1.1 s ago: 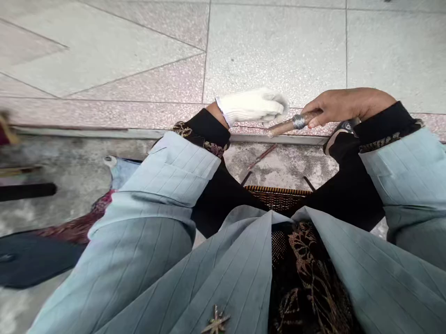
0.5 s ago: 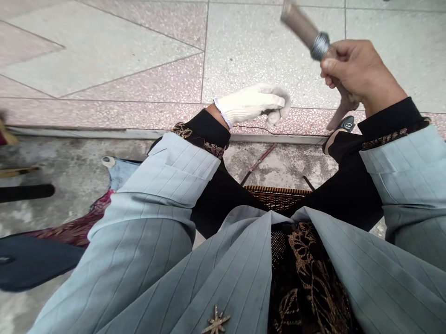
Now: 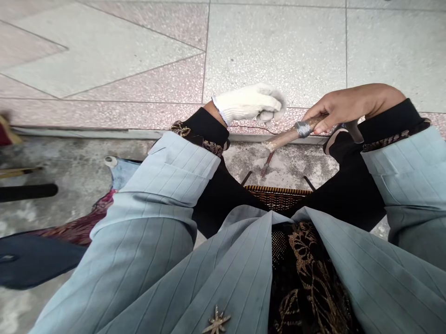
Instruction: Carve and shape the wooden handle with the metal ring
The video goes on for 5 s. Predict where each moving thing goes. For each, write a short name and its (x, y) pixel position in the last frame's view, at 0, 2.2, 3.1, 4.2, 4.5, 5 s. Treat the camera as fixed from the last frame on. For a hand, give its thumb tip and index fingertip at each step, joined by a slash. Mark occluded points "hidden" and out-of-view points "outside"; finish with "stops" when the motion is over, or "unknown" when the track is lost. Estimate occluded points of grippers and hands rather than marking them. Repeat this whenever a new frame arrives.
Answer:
wooden handle with metal wire ring: (312, 124) (313, 103) (311, 123) (310, 121) (331, 43) (313, 95)
thin reddish-brown carving knife: (268, 161) (265, 161) (267, 157) (277, 159) stops
left hand: (282, 110)/(281, 117) (287, 108)/(288, 115) (283, 109)/(283, 115) (285, 111)/(284, 117) (291, 104)/(284, 115) (292, 116)/(288, 122)
right hand: (310, 119)/(310, 122) (312, 103)/(307, 102) (305, 116)/(306, 120) (310, 121)/(310, 124) (329, 59)/(322, 64) (311, 107)/(315, 104)

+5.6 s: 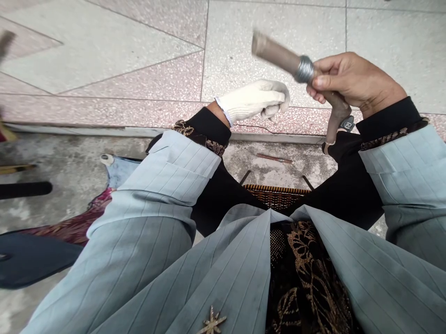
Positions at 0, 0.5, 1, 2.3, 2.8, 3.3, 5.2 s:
wooden handle with metal wire ring: (312, 74) (312, 94) (308, 122) (321, 65) (312, 129) (320, 56) (325, 35)
left hand: (288, 102)/(284, 113) (293, 113)/(287, 116) (284, 108)/(286, 113) (291, 112)/(289, 119) (287, 116)/(287, 120) (292, 112)/(288, 120) unknown
right hand: (312, 87)/(312, 89) (312, 104)/(314, 102) (309, 124)/(304, 122) (315, 76)/(316, 79) (315, 135)/(307, 132) (309, 68)/(317, 72) (327, 45)/(307, 33)

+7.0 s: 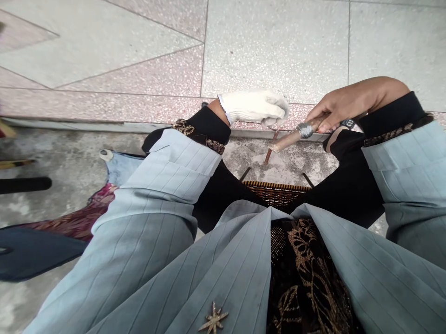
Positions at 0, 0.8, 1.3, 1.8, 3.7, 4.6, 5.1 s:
wooden handle with metal wire ring: (313, 125) (312, 93) (328, 40) (312, 121) (313, 114) (314, 91) (326, 39)
left hand: (285, 118)/(284, 122) (294, 107)/(287, 114) (283, 102)/(281, 110) (276, 95)/(275, 103) (284, 113)/(280, 118) (284, 95)/(284, 107) (287, 100)/(283, 109)
right hand: (307, 113)/(310, 116) (310, 105)/(313, 103) (329, 50)/(314, 50) (313, 121)/(314, 118) (311, 115)/(311, 114) (317, 102)/(316, 100) (328, 50)/(313, 48)

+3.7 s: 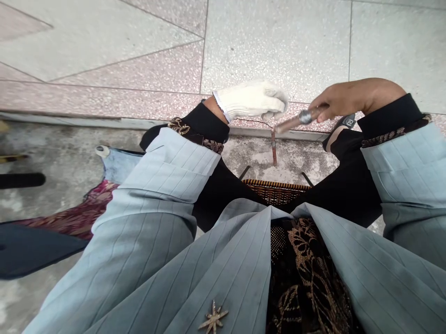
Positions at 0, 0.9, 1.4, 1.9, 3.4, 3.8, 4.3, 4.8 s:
wooden handle with metal wire ring: (313, 114) (315, 91) (328, 40) (316, 123) (313, 119) (316, 89) (314, 72) (323, 81)
left hand: (284, 113)/(280, 118) (285, 95)/(284, 107) (287, 100)/(283, 110) (281, 102)/(275, 112) (288, 97)/(286, 107) (288, 95)/(290, 106) (299, 111)/(294, 123) (295, 95)/(293, 110)
right hand: (311, 115)/(311, 114) (317, 102)/(316, 101) (330, 52)/(314, 48) (302, 89)/(304, 77) (311, 127)/(308, 124) (315, 106)/(307, 103) (311, 89)/(310, 86) (320, 99)/(307, 97)

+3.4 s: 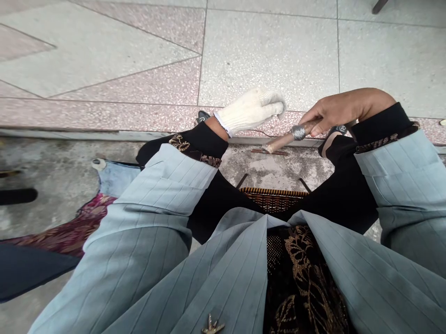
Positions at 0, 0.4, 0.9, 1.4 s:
wooden handle with metal wire ring: (307, 128) (307, 100) (306, 85) (313, 94)
left hand: (282, 108)/(281, 117) (282, 107)/(284, 116) (293, 121)/(289, 132) (288, 107)/(287, 120)
right hand: (305, 136)/(303, 133) (307, 116)/(300, 113) (303, 100)/(303, 97) (311, 110)/(299, 108)

